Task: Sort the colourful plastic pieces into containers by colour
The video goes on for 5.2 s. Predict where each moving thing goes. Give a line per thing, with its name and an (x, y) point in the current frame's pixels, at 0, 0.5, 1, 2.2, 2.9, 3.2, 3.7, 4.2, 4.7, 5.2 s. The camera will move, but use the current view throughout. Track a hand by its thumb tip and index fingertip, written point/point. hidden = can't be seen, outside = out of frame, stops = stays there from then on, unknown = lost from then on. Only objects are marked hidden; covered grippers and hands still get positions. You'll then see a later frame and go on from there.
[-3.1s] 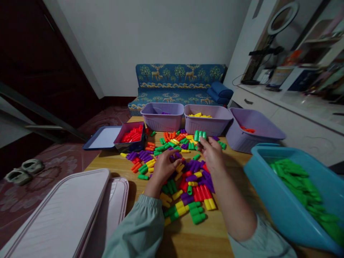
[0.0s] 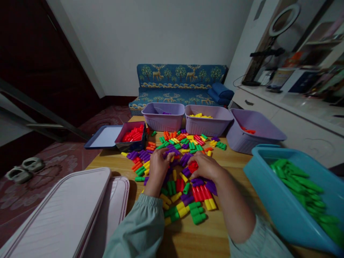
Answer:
bunch of red plastic pieces: (193, 167) (183, 152) (173, 157) (134, 133) hidden hidden hidden hidden hidden hidden
bunch of purple plastic pieces: hidden hidden hidden hidden hidden hidden hidden (178, 153) (173, 149) (170, 154)
left hand: (173, 152)/(169, 150) (166, 143)/(177, 150) (164, 144)/(179, 146) (135, 141)/(134, 135) (161, 148)/(161, 143) (166, 161)/(169, 153) (167, 149)/(168, 151) (167, 146)/(169, 145) (177, 153)/(175, 150) (173, 150)/(171, 151)
right hand: (192, 176)/(189, 165) (179, 155)/(179, 148) (181, 150)/(180, 143) (184, 148)/(181, 148) (188, 158)/(182, 152) (187, 164)/(180, 156) (185, 163)/(184, 156) (182, 150)/(180, 151) (176, 157)/(176, 148) (180, 162)/(179, 160)

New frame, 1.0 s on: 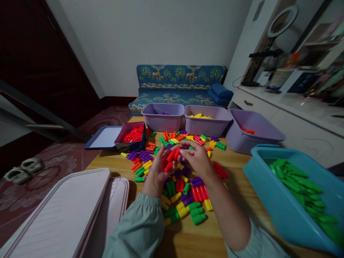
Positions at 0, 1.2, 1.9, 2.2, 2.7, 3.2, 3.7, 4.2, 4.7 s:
bunch of red plastic pieces: (173, 157) (133, 133) hidden hidden hidden hidden hidden hidden hidden
bunch of purple plastic pieces: hidden hidden hidden hidden hidden (178, 153) (172, 149) (170, 154) (165, 157)
left hand: (164, 144)/(179, 146) (135, 141)/(134, 136) (160, 148)/(160, 144) (166, 162)/(169, 154) (166, 150)/(167, 152) (166, 146)/(169, 146) (176, 153)/(175, 150) (173, 151)/(170, 151) (163, 145)/(169, 150)
right hand: (181, 150)/(180, 144) (183, 149)/(181, 148) (187, 158)/(182, 152) (187, 164)/(180, 157) (184, 163)/(183, 156) (182, 151)/(180, 151) (176, 157)/(175, 149) (180, 163)/(179, 160) (182, 164)/(178, 161)

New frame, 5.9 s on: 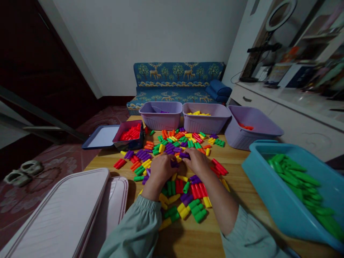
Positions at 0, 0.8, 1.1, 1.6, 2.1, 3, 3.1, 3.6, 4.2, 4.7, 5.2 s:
bunch of purple plastic pieces: (173, 163) (167, 157) (165, 153) (169, 156) (166, 156) (161, 155) (161, 155) (160, 157) (163, 158) (168, 154) (166, 156)
yellow double plastic piece: hidden hidden hidden (178, 147) (195, 144) hidden hidden hidden hidden hidden hidden
left hand: (177, 169)/(175, 159) (168, 149)/(170, 152) (165, 149)/(168, 148) (173, 152)/(172, 151) (170, 156)/(168, 155) (158, 145)/(164, 146) (157, 145)/(164, 146) (154, 145)/(164, 146) (162, 146)/(167, 148) stops
right hand: (184, 159)/(183, 154) (186, 158)/(185, 157) (187, 152)/(185, 151) (176, 153)/(175, 144) (191, 145)/(192, 147) (177, 165)/(175, 163) (177, 165)/(176, 166) (176, 163)/(172, 157) (181, 163)/(180, 157) (180, 149)/(179, 146) (186, 169)/(186, 162)

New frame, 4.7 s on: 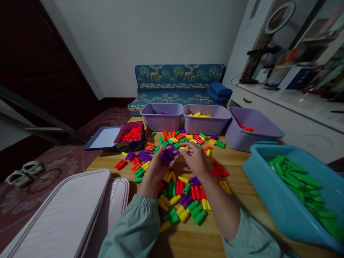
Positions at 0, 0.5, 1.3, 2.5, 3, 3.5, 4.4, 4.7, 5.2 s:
bunch of purple plastic pieces: (168, 156) (167, 157) (170, 153) (164, 115) (161, 102) hidden hidden hidden hidden
yellow single plastic piece: hidden hidden hidden hidden hidden hidden hidden (165, 148) (178, 153)
left hand: (164, 147)/(172, 147) (165, 149)/(170, 148) (177, 155)/(175, 149) (160, 110)/(160, 111) (155, 93)/(157, 98) (161, 93)/(160, 96) unknown
right hand: (181, 150)/(180, 147) (187, 170)/(187, 163) (176, 152)/(175, 148) (180, 150)/(179, 156) (180, 151)/(179, 157) (180, 151)/(179, 156) (179, 152)/(178, 153) (180, 152)/(180, 149) (177, 156)/(177, 149)

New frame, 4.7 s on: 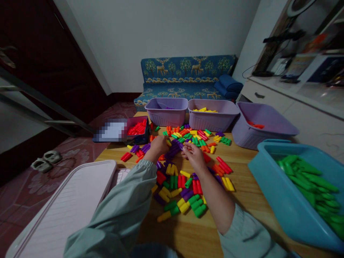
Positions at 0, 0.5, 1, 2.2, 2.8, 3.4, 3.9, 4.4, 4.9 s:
yellow single plastic piece: (168, 143) (181, 149) (185, 155) hidden hidden hidden hidden hidden hidden
bunch of green plastic pieces: hidden (171, 150) (163, 151) (168, 151) (146, 140) (145, 138) (147, 139) (156, 147) (162, 150)
left hand: (166, 149)/(170, 140) (181, 150)/(180, 149) (167, 142)/(167, 141) (173, 144)/(174, 144) (156, 134)/(152, 133) (144, 132)/(146, 131) (147, 132)/(149, 131) (157, 138)/(157, 139) (165, 142)/(165, 143)
right hand: (183, 147)/(184, 144) (180, 151)/(180, 144) (183, 160)/(181, 156) (184, 157)/(184, 151) (157, 182)/(156, 178) (152, 170)/(149, 164) (157, 172)/(156, 165) (181, 225)/(174, 189) (194, 146)/(193, 146)

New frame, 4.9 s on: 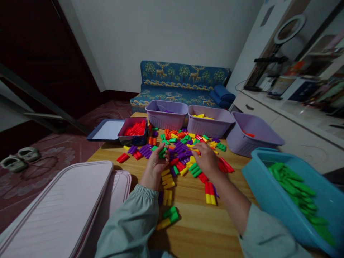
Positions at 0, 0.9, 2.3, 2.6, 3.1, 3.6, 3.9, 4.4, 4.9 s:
orange plastic piece: hidden hidden (177, 132) (177, 132) (177, 132) (177, 132) (177, 132) (180, 132) (178, 139)
right hand: (194, 150)/(192, 150) (187, 132)/(185, 131) (155, 130)/(150, 129) (152, 132)/(147, 127) (155, 135)/(157, 134) (174, 149)/(175, 151) (192, 137)/(193, 134) (179, 135)/(178, 132) (181, 142)/(176, 138)

